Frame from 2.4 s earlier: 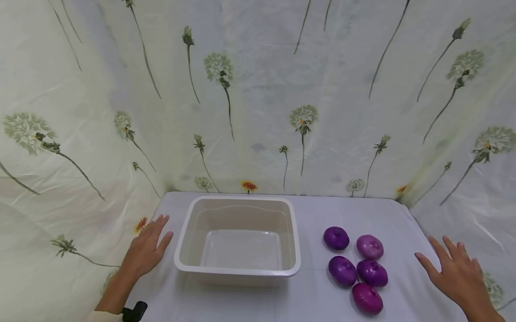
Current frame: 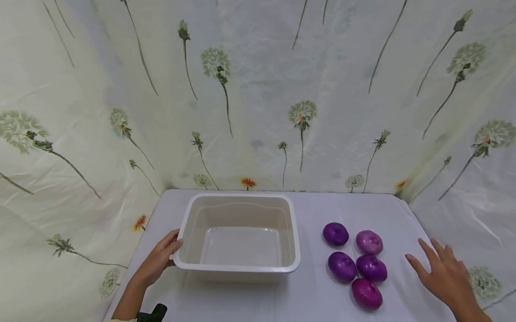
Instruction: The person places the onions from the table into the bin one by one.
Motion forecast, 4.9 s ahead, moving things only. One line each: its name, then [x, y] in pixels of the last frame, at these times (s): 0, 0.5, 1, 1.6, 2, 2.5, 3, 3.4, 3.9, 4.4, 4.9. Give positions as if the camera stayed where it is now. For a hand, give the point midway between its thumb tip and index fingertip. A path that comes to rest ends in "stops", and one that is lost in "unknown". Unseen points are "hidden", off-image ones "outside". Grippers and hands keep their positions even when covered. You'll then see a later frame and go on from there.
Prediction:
right hand: [418, 243] [412, 246] [404, 249] [397, 249] [392, 250] [385, 254] [380, 258] [376, 261] [374, 260] [374, 259] [378, 256]

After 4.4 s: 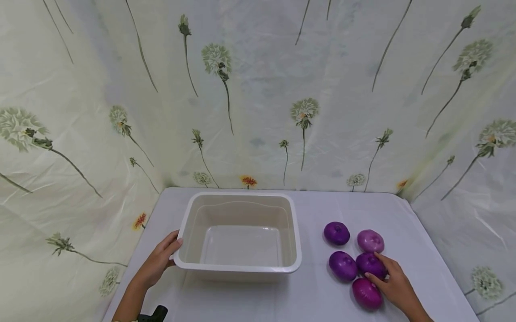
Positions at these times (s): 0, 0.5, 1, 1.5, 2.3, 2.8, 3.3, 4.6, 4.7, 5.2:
dark purple onion: [372, 266] [375, 262] [375, 251] [362, 232] [307, 198] [266, 191] [236, 198] [215, 222] [215, 222] [216, 226]
right hand: [375, 259] [379, 255] [379, 245] [367, 228] [314, 196] [276, 189] [245, 195] [223, 219] stops

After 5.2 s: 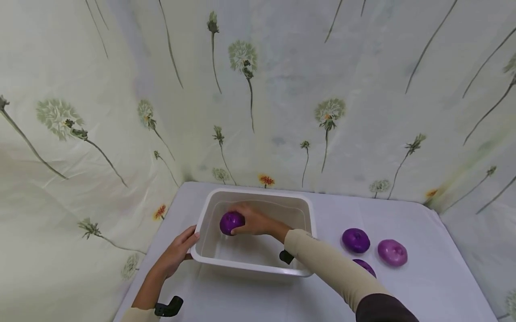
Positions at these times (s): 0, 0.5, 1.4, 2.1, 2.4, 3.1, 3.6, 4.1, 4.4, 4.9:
dark purple onion: [232, 224] [232, 228] [232, 235] [234, 239] stops
right hand: [240, 218] [240, 224] [242, 232] [243, 236] [244, 236] [245, 235] [245, 229] [250, 218] [266, 199] [316, 167]

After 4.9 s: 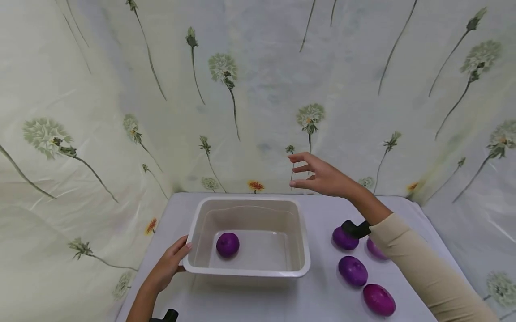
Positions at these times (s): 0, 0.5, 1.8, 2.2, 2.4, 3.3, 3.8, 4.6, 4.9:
right hand: [298, 169] [337, 172] [383, 210] [385, 223] [385, 226] [382, 241] stops

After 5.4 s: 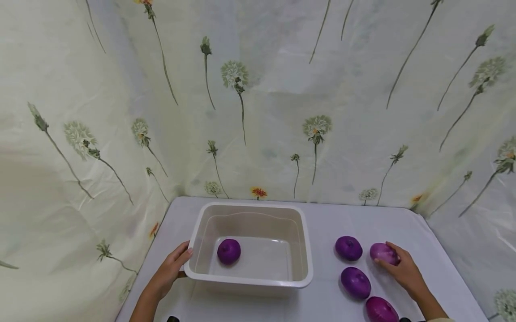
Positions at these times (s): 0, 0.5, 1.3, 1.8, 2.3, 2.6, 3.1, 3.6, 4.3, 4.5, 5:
light pinkish-purple onion: [384, 255] [382, 236] [350, 199] [332, 189] [307, 186] [288, 190] [264, 198] [252, 206] [247, 219] [244, 226] [240, 235]
right hand: [387, 247] [384, 228] [354, 196] [337, 186] [313, 184] [294, 188] [270, 196] [259, 203] [252, 216] [250, 223] [246, 231]

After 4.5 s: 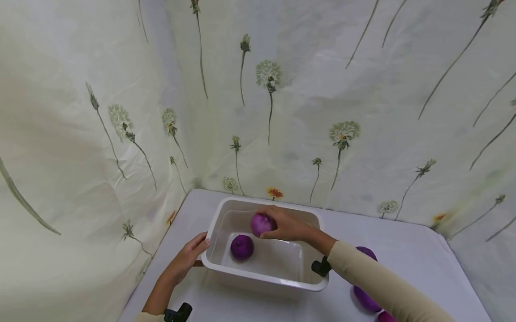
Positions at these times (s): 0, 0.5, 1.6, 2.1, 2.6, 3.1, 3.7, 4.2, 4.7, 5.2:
light pinkish-purple onion: [263, 224] [257, 233] [263, 238] [262, 241] [263, 242] [263, 244] [263, 246] [263, 246] [269, 248] [273, 248]
right hand: [268, 222] [263, 230] [271, 236] [270, 238] [271, 239] [271, 241] [270, 244] [270, 243] [273, 241] [293, 212]

